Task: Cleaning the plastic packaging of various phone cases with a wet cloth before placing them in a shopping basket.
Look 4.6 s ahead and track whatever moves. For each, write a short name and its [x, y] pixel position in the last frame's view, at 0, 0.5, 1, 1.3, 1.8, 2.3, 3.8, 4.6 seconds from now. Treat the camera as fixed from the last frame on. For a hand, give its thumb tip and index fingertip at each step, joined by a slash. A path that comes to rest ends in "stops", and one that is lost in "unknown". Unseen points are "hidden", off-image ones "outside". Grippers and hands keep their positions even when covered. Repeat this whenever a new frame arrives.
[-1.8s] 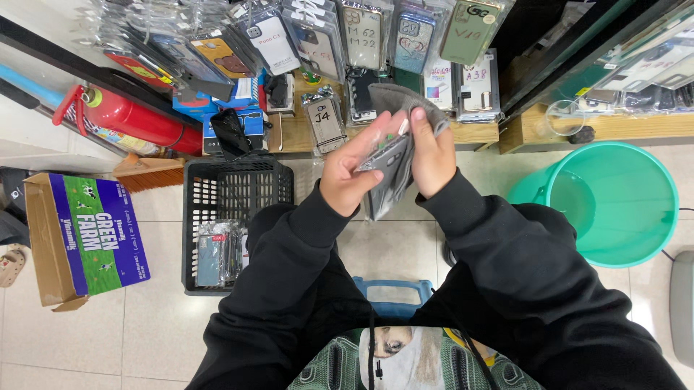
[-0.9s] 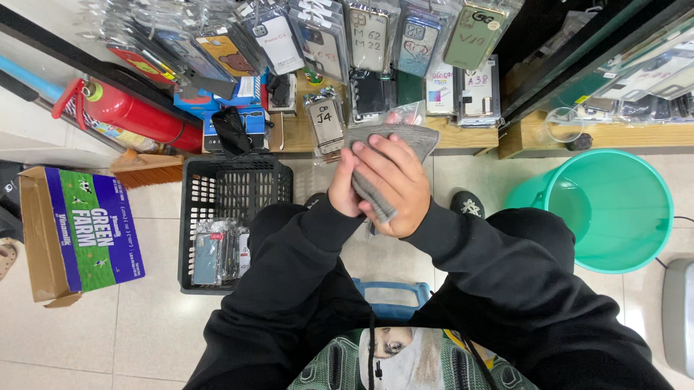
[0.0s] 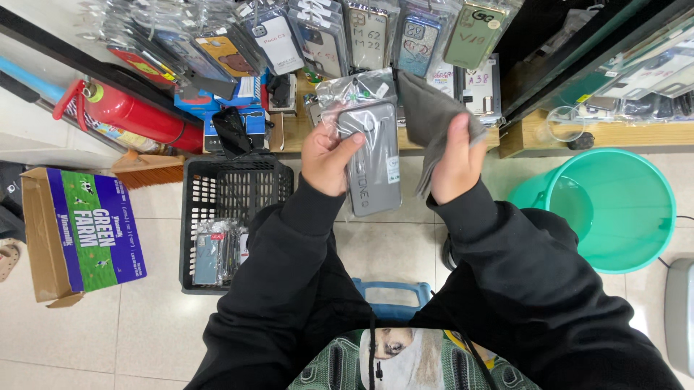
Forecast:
gray phone case in clear plastic packaging: [367, 149] [324, 124] [334, 117] [309, 102] [328, 105] [350, 109] [337, 100] [295, 82]
gray cleaning cloth: [432, 121] [384, 165] [396, 173] [377, 186] [389, 121] [358, 159] [414, 126] [351, 157]
left hand: [361, 143]/[354, 125] [308, 104]/[307, 97] [315, 123]/[312, 92] [295, 117]/[283, 79] [359, 134]/[379, 107] [308, 116]/[357, 101] [330, 113]/[325, 79] [274, 103]/[273, 74]
right hand: [451, 110]/[436, 95] [379, 170]/[367, 146] [408, 145]/[396, 146] [388, 162]/[380, 167] [372, 175]/[363, 112] [346, 208]/[328, 165] [430, 114]/[410, 97] [353, 199]/[330, 166]

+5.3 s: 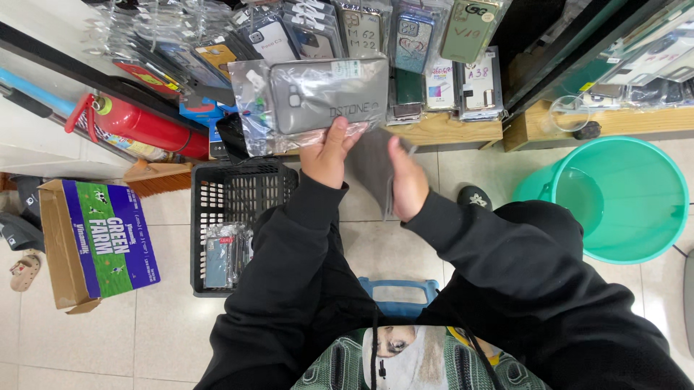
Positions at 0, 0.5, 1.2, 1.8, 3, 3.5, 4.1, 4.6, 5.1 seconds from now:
gray phone case in clear plastic packaging: [320, 97] [332, 105] [333, 97] [338, 116] [345, 121] [398, 183] [312, 113] [366, 136] [346, 83]
gray cleaning cloth: [375, 165] [414, 129] [401, 155] [347, 171] [351, 187] [412, 116] [360, 178] [407, 100] [368, 133]
left hand: [343, 128]/[332, 113] [354, 133]/[348, 121] [342, 123]/[350, 126] [299, 114]/[348, 99] [327, 120]/[354, 114] [409, 180]/[408, 128] [305, 116]/[308, 83] [355, 140]/[356, 103] [337, 80]/[345, 58]
right hand: [386, 133]/[381, 139] [438, 82]/[393, 73] [402, 94]/[396, 101] [337, 228]/[317, 181] [337, 237]/[325, 180] [412, 127]/[406, 79] [357, 199]/[352, 149] [420, 93]/[421, 90] [366, 160]/[358, 108]

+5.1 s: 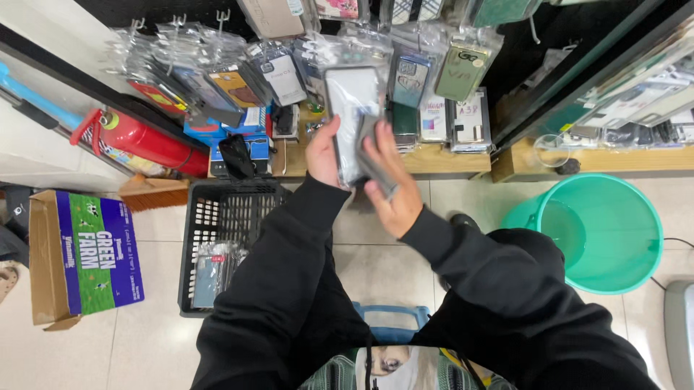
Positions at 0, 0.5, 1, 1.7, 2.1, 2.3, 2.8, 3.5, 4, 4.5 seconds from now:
gray phone case in clear plastic packaging: [354, 117] [371, 139] [378, 114] [356, 152] [351, 155] [365, 167] [377, 183] [374, 176] [375, 174] [372, 191]
gray cleaning cloth: [374, 163] [419, 112] [374, 148] [425, 139] [376, 173] [396, 143] [390, 161] [401, 144] [429, 133] [381, 155]
left hand: [346, 114]/[354, 95] [359, 136]/[372, 115] [344, 117]/[382, 113] [346, 143]/[351, 122] [340, 138]/[357, 117] [369, 158]/[368, 137] [380, 160]/[378, 135] [384, 177]/[384, 165] [381, 171]/[383, 142] [382, 175]/[390, 162]
right hand: [371, 187]/[365, 140] [433, 83]/[435, 94] [349, 189]/[348, 137] [433, 135]/[421, 113] [368, 180]/[370, 133] [389, 149]/[387, 103] [388, 194]/[369, 147] [399, 150]/[389, 123] [435, 135]/[418, 119] [384, 195]/[361, 162]

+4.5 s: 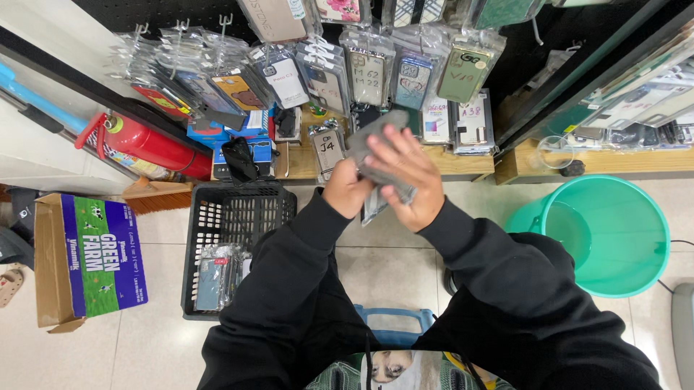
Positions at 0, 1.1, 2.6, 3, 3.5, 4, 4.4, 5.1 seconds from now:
gray phone case in clear plastic packaging: [373, 191] [378, 181] [380, 222] [382, 206] [373, 179] [381, 194] [376, 183] [394, 205]
gray cleaning cloth: [382, 154] [401, 146] [385, 164] [397, 150] [436, 139] [413, 147] [428, 145] [414, 129]
left hand: [383, 174]/[391, 161] [370, 169]/[372, 123] [381, 197]/[388, 156] [377, 188]/[380, 137] [366, 173]/[370, 121] [371, 180]/[379, 131] [363, 177]/[368, 121] [386, 200]/[395, 133]
right hand: [385, 194]/[361, 162] [406, 171]/[385, 133] [372, 205]/[353, 171] [405, 173]/[382, 153] [442, 137]/[424, 126] [411, 146]/[400, 147] [436, 137]/[421, 123] [422, 118]/[412, 116]

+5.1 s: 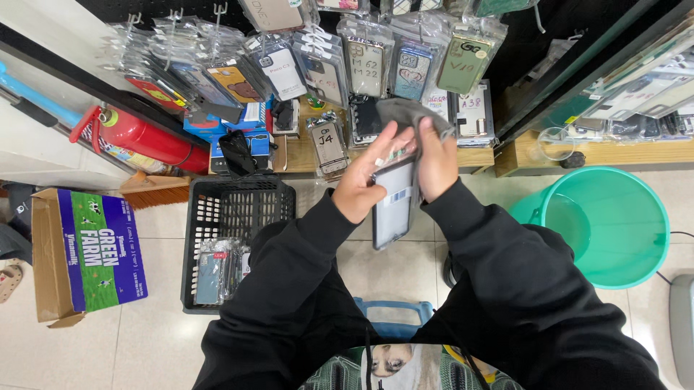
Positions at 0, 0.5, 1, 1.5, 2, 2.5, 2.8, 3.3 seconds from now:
gray phone case in clear plastic packaging: [394, 197] [381, 207] [383, 208] [365, 178] [381, 190] [394, 196] [385, 183] [385, 211]
gray cleaning cloth: [414, 119] [383, 142] [385, 142] [421, 146] [384, 143] [413, 123] [416, 129] [384, 153]
left hand: [385, 192]/[395, 124] [381, 181]/[386, 148] [378, 177]/[382, 142] [358, 162]/[357, 110] [382, 198]/[398, 136] [400, 186]/[403, 136] [384, 167]/[387, 120] [380, 190]/[383, 140]
right hand: [422, 108]/[412, 106] [382, 184]/[360, 148] [382, 186]/[359, 152] [449, 136]/[427, 132] [383, 162]/[379, 121] [415, 114]/[408, 101] [416, 160]/[400, 119] [376, 205]/[351, 163]

